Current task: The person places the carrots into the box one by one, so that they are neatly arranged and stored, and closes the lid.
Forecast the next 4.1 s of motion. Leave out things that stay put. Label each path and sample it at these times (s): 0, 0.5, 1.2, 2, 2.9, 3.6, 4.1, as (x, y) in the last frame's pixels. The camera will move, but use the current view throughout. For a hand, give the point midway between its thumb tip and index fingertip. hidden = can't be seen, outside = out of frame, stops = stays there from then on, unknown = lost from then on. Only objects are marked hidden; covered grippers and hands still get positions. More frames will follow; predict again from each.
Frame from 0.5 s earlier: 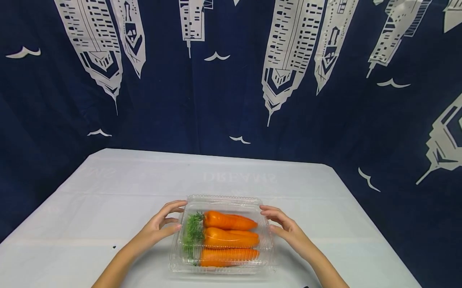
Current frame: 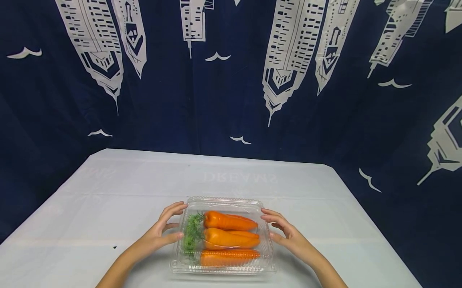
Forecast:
left hand: (190, 218) (186, 222) (184, 232) (184, 235) stops
right hand: (270, 225) (272, 229) (274, 232) (273, 240) stops

